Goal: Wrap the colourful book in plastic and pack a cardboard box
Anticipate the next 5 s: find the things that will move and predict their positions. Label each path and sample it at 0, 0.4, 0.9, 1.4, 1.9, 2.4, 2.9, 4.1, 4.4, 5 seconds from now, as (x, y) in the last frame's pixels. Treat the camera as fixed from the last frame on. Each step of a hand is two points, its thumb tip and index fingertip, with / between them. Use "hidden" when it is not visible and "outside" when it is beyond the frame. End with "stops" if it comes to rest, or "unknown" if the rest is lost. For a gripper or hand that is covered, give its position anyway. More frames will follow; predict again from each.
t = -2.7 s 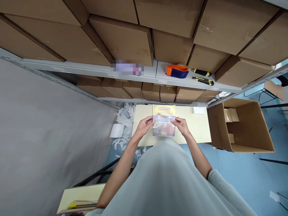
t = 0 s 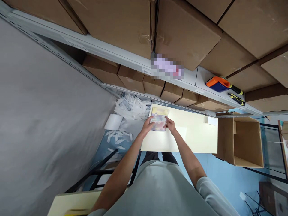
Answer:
small cardboard box with white label: hidden hidden outside outside outside outside outside (171, 180) (190, 145) (187, 134)
left hand: (156, 122)/(154, 117) (156, 138)/(153, 131) outside outside unknown
right hand: (165, 119)/(165, 117) (169, 130)/(171, 120) outside/(148, 196) outside unknown

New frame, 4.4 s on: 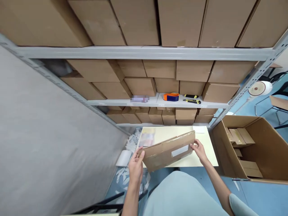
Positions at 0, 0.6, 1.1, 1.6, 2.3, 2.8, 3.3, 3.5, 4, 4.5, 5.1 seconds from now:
small cardboard box with white label: (169, 151) (175, 144) (175, 143) (176, 141) (175, 140) (176, 139) (175, 137) (175, 138) (176, 138) (175, 136) (177, 137)
left hand: (143, 152)/(142, 147) (161, 137)/(156, 135) (166, 146)/(162, 144) (162, 141)/(160, 139) (162, 149)/(167, 141) (164, 145)/(167, 141) (167, 138)/(162, 131) (166, 140)/(164, 135) (164, 138)/(164, 138) (163, 135)/(164, 135) (168, 135)/(169, 135)
right hand: (190, 144)/(191, 141) (194, 146)/(193, 144) (196, 139)/(195, 140) (194, 142)/(193, 145) (187, 144)/(186, 139) (185, 147)/(184, 139) (188, 139)/(189, 127) (188, 139)/(186, 130) (187, 133)/(186, 134) (187, 134)/(186, 135) (190, 137)/(189, 137)

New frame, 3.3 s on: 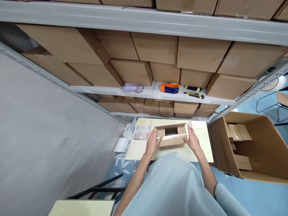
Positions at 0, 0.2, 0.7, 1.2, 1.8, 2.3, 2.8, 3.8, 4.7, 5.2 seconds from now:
orange and blue tape dispenser: (170, 88) (170, 88) (170, 88) (170, 88) (170, 88) (170, 88) (170, 88) (166, 89) (172, 135) (172, 142)
left hand: (162, 136)/(156, 127) (161, 138)/(159, 132) (159, 135)/(159, 135) (158, 132)/(159, 131) (163, 132)/(165, 131) (164, 135)/(165, 135) (160, 134)/(163, 133) (165, 109)/(168, 107) (171, 149)/(171, 146) (164, 153)/(165, 150)
right hand: (185, 137)/(187, 124) (185, 138)/(184, 127) (184, 131)/(183, 131) (185, 133)/(183, 133) (188, 135)/(186, 134) (190, 137)/(188, 136) (185, 132)/(183, 132) (173, 94)/(170, 89) (172, 145)/(171, 139) (164, 151)/(164, 146)

